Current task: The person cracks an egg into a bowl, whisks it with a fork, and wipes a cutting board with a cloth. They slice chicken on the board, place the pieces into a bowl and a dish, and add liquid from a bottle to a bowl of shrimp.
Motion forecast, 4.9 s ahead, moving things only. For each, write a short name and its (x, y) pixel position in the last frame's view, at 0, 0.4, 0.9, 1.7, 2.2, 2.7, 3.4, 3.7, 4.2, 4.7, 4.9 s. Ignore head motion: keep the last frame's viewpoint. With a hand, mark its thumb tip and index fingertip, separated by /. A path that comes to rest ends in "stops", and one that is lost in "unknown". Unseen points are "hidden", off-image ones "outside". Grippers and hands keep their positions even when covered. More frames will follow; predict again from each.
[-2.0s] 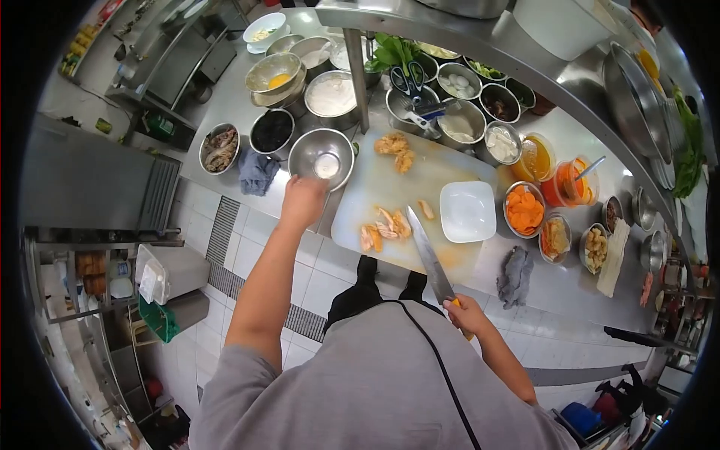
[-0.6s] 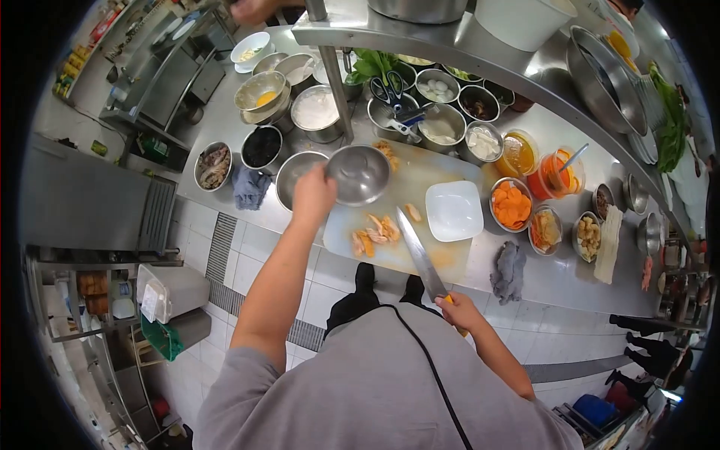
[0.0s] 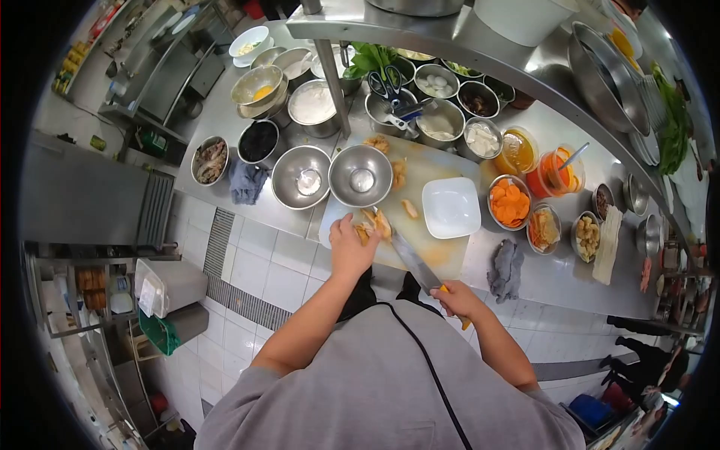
yellow-handled knife: (419, 268) (412, 276) (444, 246) (486, 265) (461, 260) (440, 279) (423, 256) (438, 279) (418, 253) (454, 291) (438, 277)
bunch of chicken slices: (374, 226) (369, 230) (366, 166) stops
fried chicken piece: (398, 173) (398, 173) (398, 173) (398, 173) (412, 218) (419, 247) (410, 245) (411, 241) (411, 237) (416, 240) (419, 239)
left hand: (375, 230)/(351, 212) (378, 229)/(364, 215) (379, 179)/(368, 158) (421, 202)/(429, 187) (405, 229)/(409, 218) (401, 251)/(402, 241) (398, 255)/(396, 248) (401, 250)/(399, 244) (402, 251)/(401, 245) (410, 251)/(418, 223) (416, 248)/(423, 225)
right hand: (432, 290)/(438, 296) (423, 292)/(430, 298) (456, 281)/(460, 285) (484, 298)/(481, 300) (470, 304)/(472, 304) (467, 311)/(475, 309) (447, 283)/(457, 282) (465, 307)/(474, 307) (438, 281)/(448, 281) (469, 322)/(473, 325) (453, 306)/(456, 308)

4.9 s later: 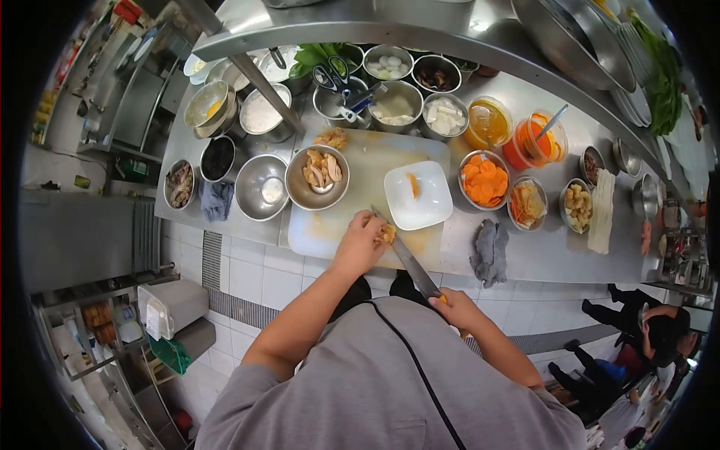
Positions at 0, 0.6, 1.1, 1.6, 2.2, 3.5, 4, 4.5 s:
yellow-handled knife: (414, 270) (461, 245) (417, 268) (405, 266) (385, 248) (396, 266) (377, 254) (425, 269)
fried chicken piece: (386, 234) (419, 195) stops
fried chicken piece: (331, 139) (338, 133) (301, 127) (351, 248) (357, 245) stops
left hand: (384, 244)/(387, 219) (342, 139)/(326, 131) (310, 140)/(302, 128) (345, 252)/(337, 239) (349, 257)/(349, 242) (348, 257)/(341, 249) (346, 258)/(340, 250) (350, 253)/(354, 219)
right hand: (433, 299)/(438, 300) (468, 283)/(474, 284) (448, 303)/(458, 302) (434, 296)/(445, 293) (410, 276)/(419, 273) (422, 295)/(434, 293) (398, 276)/(408, 275) (431, 298)/(436, 306)

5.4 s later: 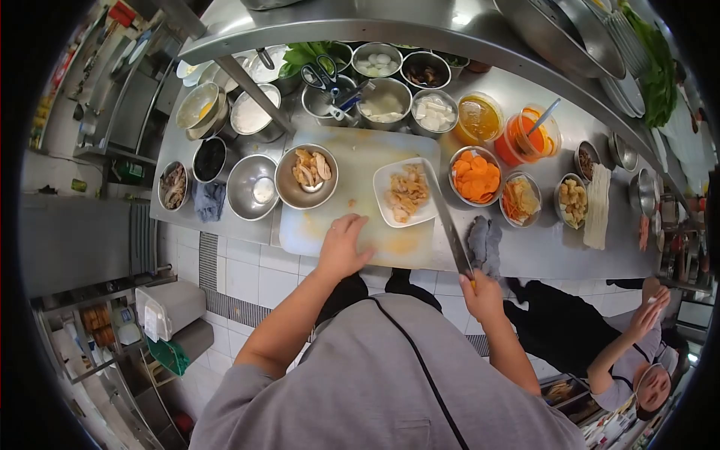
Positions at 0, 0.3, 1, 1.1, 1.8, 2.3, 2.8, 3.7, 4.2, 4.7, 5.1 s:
yellow-handled knife: (453, 238) (433, 276) (370, 237) (358, 234) stops
steel mixing bowl: (306, 177) (306, 177) (306, 177) (306, 177) (306, 177) (306, 177) (303, 176) (255, 182) (137, 179) (125, 213) (117, 219)
white square dish: (406, 192) (406, 192) (406, 192) (406, 192) (406, 192) (406, 192) (406, 192) (386, 186) (199, 188) (163, 133) (178, 125)
bunch of chicken slices: (311, 168) (311, 168) (322, 173) (323, 177) (304, 176) (303, 177) (302, 178) (263, 182) (140, 176) (126, 210) (116, 218)
fried chicken piece: (405, 193) (405, 193) (405, 193) (405, 193) (405, 193) (405, 193) (405, 193) (380, 188) (192, 190) (162, 134) (177, 126)
pale chicken slice: hidden hidden hidden hidden hidden (316, 176) (373, 185) (387, 180) (193, 182) (158, 129) hidden
left hand: (368, 237)/(366, 217) (366, 235)/(366, 230) (314, 171)/(320, 159) (314, 175)/(318, 163) (292, 191)/(301, 180) (308, 177)/(313, 170) (300, 175)/(300, 165) (226, 191)/(226, 198) (127, 194)/(130, 192) (117, 226)/(118, 228) (112, 231)/(113, 234)
right hand: (462, 275)/(470, 278) (460, 303)/(466, 305) (382, 248)/(384, 233) (361, 235)/(359, 218) (398, 194)/(399, 187) (375, 185)/(378, 170) (377, 183)/(379, 171) (406, 191)/(403, 183) (199, 186)/(201, 179) (164, 134)/(170, 125) (172, 126)/(174, 113)

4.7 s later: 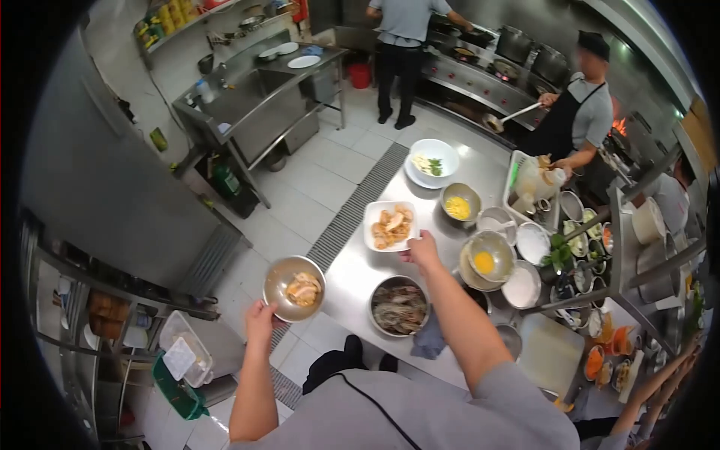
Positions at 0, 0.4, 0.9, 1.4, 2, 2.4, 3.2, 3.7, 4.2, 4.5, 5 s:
steel mixing bowl: (294, 289) (249, 269) (299, 214) (283, 149) (387, 108) (413, 85) (454, 63) (459, 61) (462, 51) (455, 42) (436, 47)
bunch of chicken slices: (302, 289) (252, 269) (300, 215) (283, 146) (378, 97) (407, 88) (449, 59) (455, 53) (460, 49) (455, 35) (438, 21)
left hand: (271, 298)/(274, 301) (229, 275)/(229, 281) (265, 190)/(265, 182) (278, 141)/(286, 131) (372, 89)/(382, 86) (368, 74)/(370, 72) (446, 56)/(443, 56) (450, 53)/(448, 53) (453, 44)/(453, 46) (449, 38)/(448, 39) (431, 42)/(432, 43)
right hand: (410, 238)/(413, 229) (403, 225)/(412, 212) (297, 218)/(308, 206) (290, 148)/(295, 142) (386, 105)/(394, 104) (418, 80)/(423, 82) (446, 49)/(453, 49) (450, 47)/(453, 52) (458, 41)/(459, 41) (452, 28)/(452, 28) (434, 16)/(435, 16)

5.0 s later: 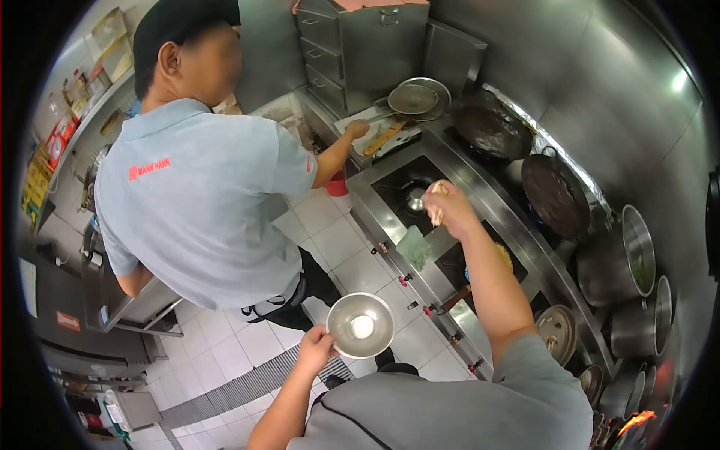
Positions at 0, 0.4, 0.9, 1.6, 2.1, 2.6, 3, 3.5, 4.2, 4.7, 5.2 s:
steel mixing bowl: (360, 325) (308, 365) (268, 402) (168, 386) outside hidden hidden hidden hidden hidden hidden
bunch of chicken slices: (436, 205) (426, 125) (388, 156) hidden hidden hidden hidden hidden hidden hidden hidden
left hand: (334, 330)/(335, 335) (288, 375)/(292, 377) (253, 414)/(256, 413) (161, 405)/(165, 405) outside unknown
right hand: (424, 194)/(429, 190) (414, 120)/(416, 117) (394, 113)/(401, 114) (231, 358)/(234, 355) (127, 341)/(127, 340) (131, 379)/(132, 377) (119, 390)/(118, 387) unknown

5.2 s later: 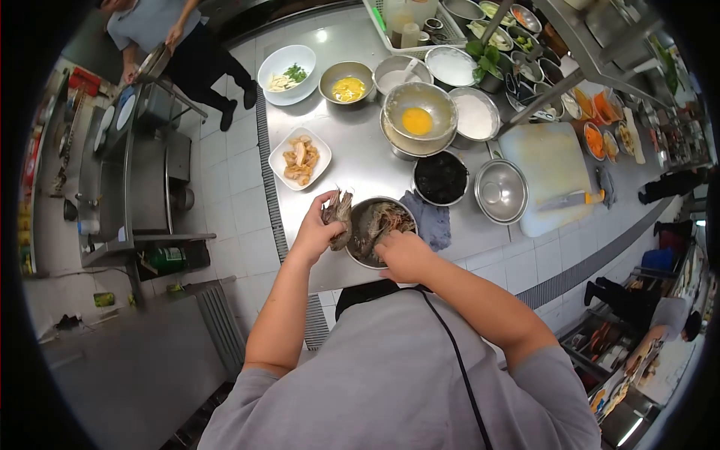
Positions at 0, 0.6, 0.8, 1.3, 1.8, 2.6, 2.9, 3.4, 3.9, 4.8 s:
steel bowl of shrimp: (380, 232) (380, 232) (380, 232) (380, 232) (373, 244) (261, 447) outside outside (265, 435) (386, 300)
handful of raw shrimp: (336, 218) (329, 226) (326, 226) (349, 222) (384, 239) hidden hidden hidden hidden hidden
left hand: (345, 225)/(339, 194) (336, 228)/(327, 198) (330, 227)/(322, 196) (355, 226)/(342, 197) (391, 252)/(359, 230) outside/(255, 444) outside outside (267, 437)/(253, 434) (359, 314)/(359, 322)
right hand: (386, 266)/(386, 254) (407, 233)/(403, 228) (411, 229)/(407, 223) (378, 250)/(374, 242) (393, 253)/(390, 233) (269, 445)/(248, 445) outside outside (273, 432)/(256, 419) (450, 316)/(449, 290)

